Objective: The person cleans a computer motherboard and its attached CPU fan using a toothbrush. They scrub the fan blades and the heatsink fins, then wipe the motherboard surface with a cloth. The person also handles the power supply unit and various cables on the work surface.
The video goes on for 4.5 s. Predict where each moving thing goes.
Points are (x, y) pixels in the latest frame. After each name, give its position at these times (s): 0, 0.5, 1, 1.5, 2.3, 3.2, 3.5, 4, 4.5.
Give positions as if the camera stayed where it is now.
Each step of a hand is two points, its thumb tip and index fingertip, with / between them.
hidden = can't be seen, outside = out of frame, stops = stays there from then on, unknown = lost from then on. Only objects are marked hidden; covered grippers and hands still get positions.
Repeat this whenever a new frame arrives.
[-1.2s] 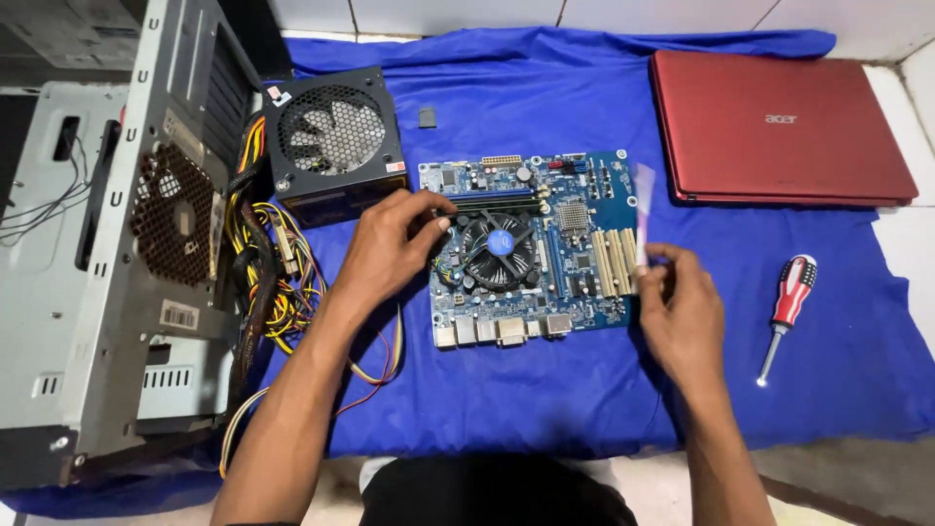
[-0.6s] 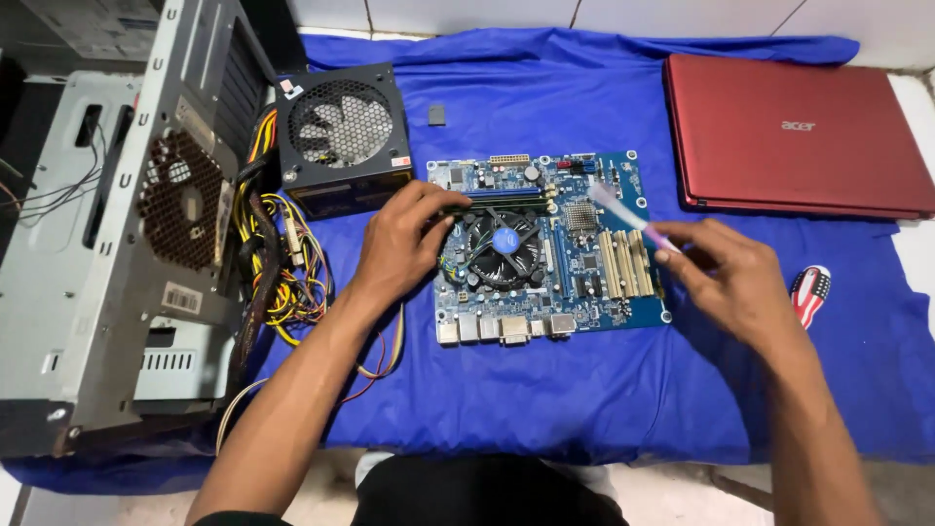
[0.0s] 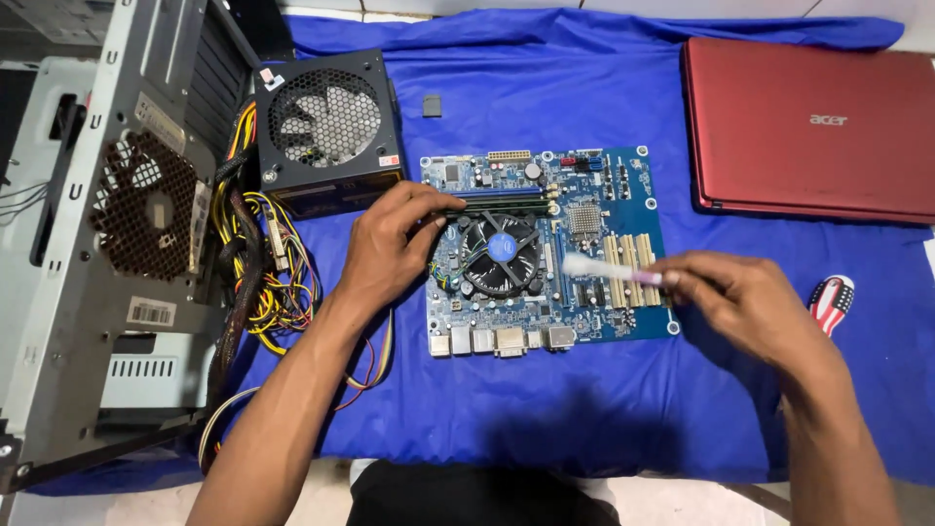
blue motherboard with CPU fan: (545, 245) (545, 245) (545, 245) (549, 247) (561, 226) (547, 246) (548, 244) (595, 264) (586, 253)
pink and white toothbrush: (624, 272) (641, 315) (599, 339) (600, 339) (620, 317) (760, 301) (681, 294) (783, 299) (761, 199)
left hand: (440, 219)/(459, 206) (434, 226)/(457, 208) (487, 287)/(495, 271) (499, 364)/(509, 323) (492, 296)/(499, 266) (493, 348)/(494, 322) (495, 362)/(495, 339) (568, 398)/(565, 381) (585, 484)/(602, 455)
right hand: (671, 284)/(647, 266) (683, 349)/(659, 323) (613, 390)/(606, 351) (619, 400)/(610, 362) (646, 353)/(633, 331) (738, 340)/(764, 315) (669, 319)/(682, 305) (719, 304)/(726, 330) (698, 239)/(716, 264)

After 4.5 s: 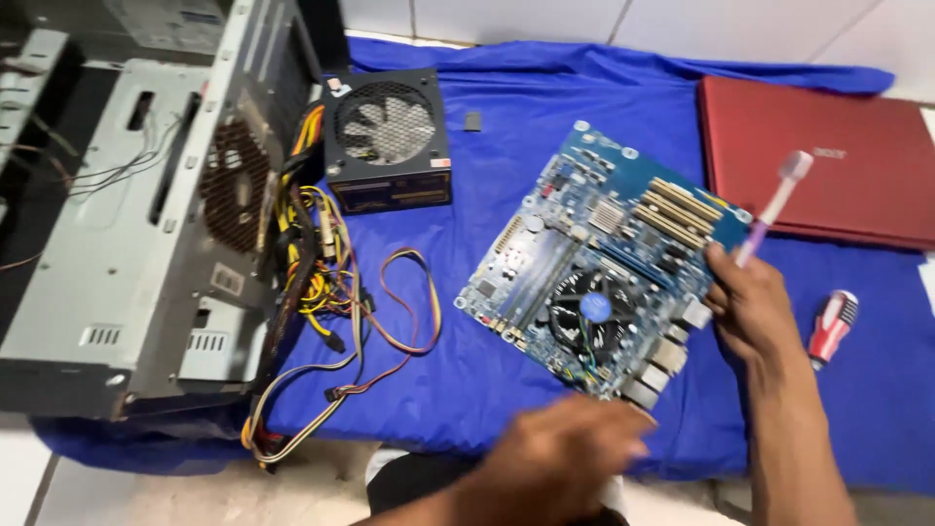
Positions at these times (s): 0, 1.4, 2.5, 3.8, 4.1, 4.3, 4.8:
blue motherboard with CPU fan: (602, 266) (550, 264) (556, 265) outside (120, 1) (138, 4) (151, 19)
pink and white toothbrush: (770, 213) (521, 268) (639, 205) (669, 185) (665, 190) (653, 191) (671, 184)
left hand: (621, 449)/(635, 426) (455, 289)/(453, 275) (457, 269)/(446, 305) outside outside outside/(14, 95) outside
right hand: (712, 249)/(729, 273) (581, 266)/(554, 252) (644, 223)/(667, 267) (661, 218)/(664, 242) (657, 222)/(665, 250) (650, 227)/(660, 253) (672, 219)/(658, 225)

